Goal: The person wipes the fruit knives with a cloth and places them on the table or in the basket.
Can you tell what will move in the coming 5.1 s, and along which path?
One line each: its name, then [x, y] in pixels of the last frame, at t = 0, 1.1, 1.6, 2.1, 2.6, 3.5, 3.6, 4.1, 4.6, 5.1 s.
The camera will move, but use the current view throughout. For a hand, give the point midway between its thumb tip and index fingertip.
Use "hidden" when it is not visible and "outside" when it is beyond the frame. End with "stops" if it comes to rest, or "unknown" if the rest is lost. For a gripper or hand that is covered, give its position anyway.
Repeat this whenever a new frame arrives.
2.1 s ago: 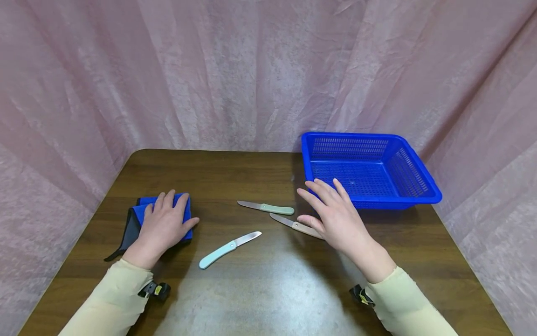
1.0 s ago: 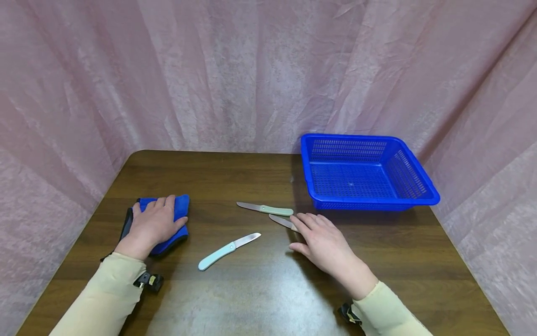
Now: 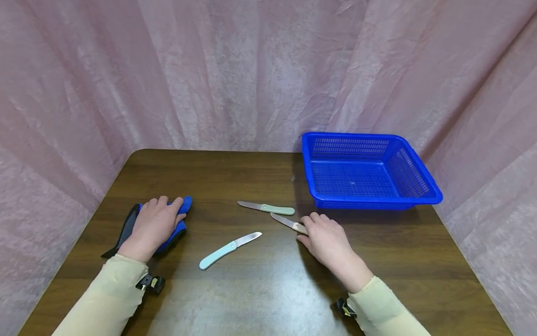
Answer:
blue and grey cloth: [155, 227] [168, 224] [189, 216] [210, 213] [224, 218] [232, 221] [233, 221] [231, 220] [225, 218] [220, 216]
fruit knife with pale pink handle: [296, 226] [296, 224] [293, 216] [284, 210] [282, 205] [275, 201] [276, 202] [276, 203] stops
left hand: [182, 208] [195, 201] [215, 194] [236, 192] [252, 199] [264, 205] [264, 205] [262, 204] [256, 201] [251, 198]
right hand: [298, 230] [301, 230] [298, 222] [291, 215] [287, 210] [281, 207] stops

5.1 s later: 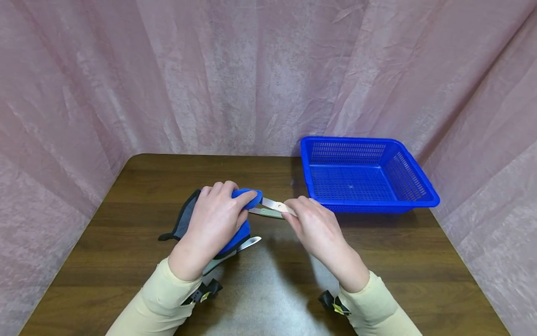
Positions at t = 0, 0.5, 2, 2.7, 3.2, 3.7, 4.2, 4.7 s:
blue and grey cloth: [220, 220] [216, 218] [233, 224] [232, 225] [227, 223] [220, 219] [213, 216] [213, 216]
left hand: [251, 202] [246, 198] [264, 207] [263, 208] [258, 204] [249, 199] [242, 195] [241, 194]

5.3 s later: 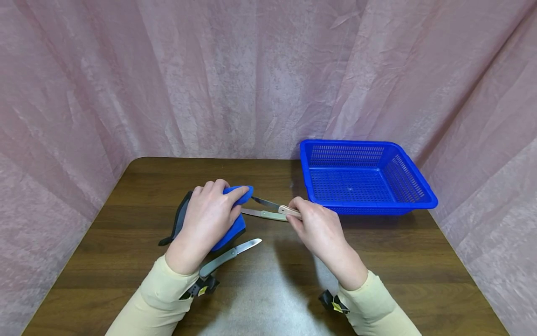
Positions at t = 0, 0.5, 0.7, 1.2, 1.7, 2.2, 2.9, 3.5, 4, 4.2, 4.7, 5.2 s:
blue and grey cloth: [215, 217] [215, 217] [215, 217] [217, 218] [230, 225] [236, 229] [230, 227] [222, 223] [215, 220] [216, 220] [231, 226] [234, 229]
left hand: [243, 196] [242, 195] [242, 196] [244, 197] [260, 207] [267, 213] [259, 208] [251, 204] [244, 199] [245, 199] [261, 209] [265, 212]

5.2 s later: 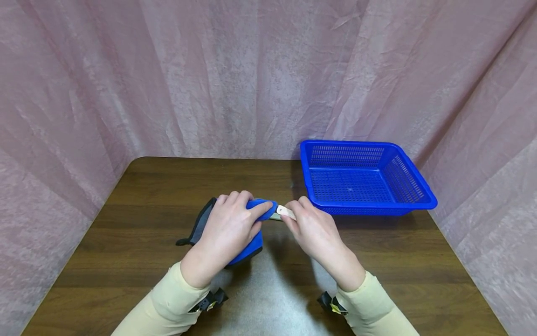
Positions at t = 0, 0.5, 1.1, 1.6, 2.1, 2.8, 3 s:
blue and grey cloth: [235, 229] [230, 226] [222, 223] [214, 219] [213, 218] [210, 219] [208, 220]
fruit knife with pale pink handle: [284, 211] [284, 210] [285, 209] [285, 208] [291, 205] [314, 189] [325, 182]
left hand: [265, 212] [260, 208] [252, 203] [242, 197] [241, 196] [236, 199] [234, 200]
right hand: [282, 214] [282, 213] [283, 212] [284, 211] [290, 208] [314, 195] [324, 189]

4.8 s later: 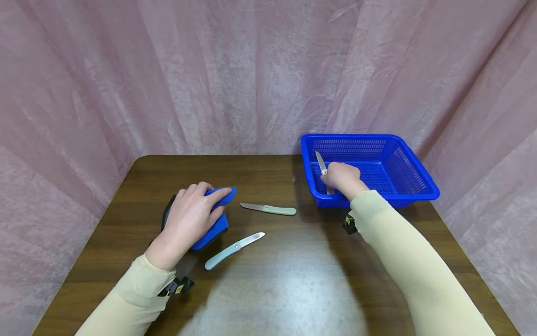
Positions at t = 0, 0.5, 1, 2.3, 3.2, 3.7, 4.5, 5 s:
blue and grey cloth: [200, 217] [200, 218] [199, 219] [192, 220] [185, 225] [180, 229] [176, 234] [175, 235]
fruit knife with pale pink handle: [325, 172] [321, 177] [321, 180] stops
left hand: [226, 197] [226, 199] [225, 199] [218, 200] [211, 203] [207, 206] [204, 210] [202, 212]
right hand: [325, 180] [322, 187] [322, 187] [323, 168] [304, 181] [281, 199] [251, 229] [246, 235]

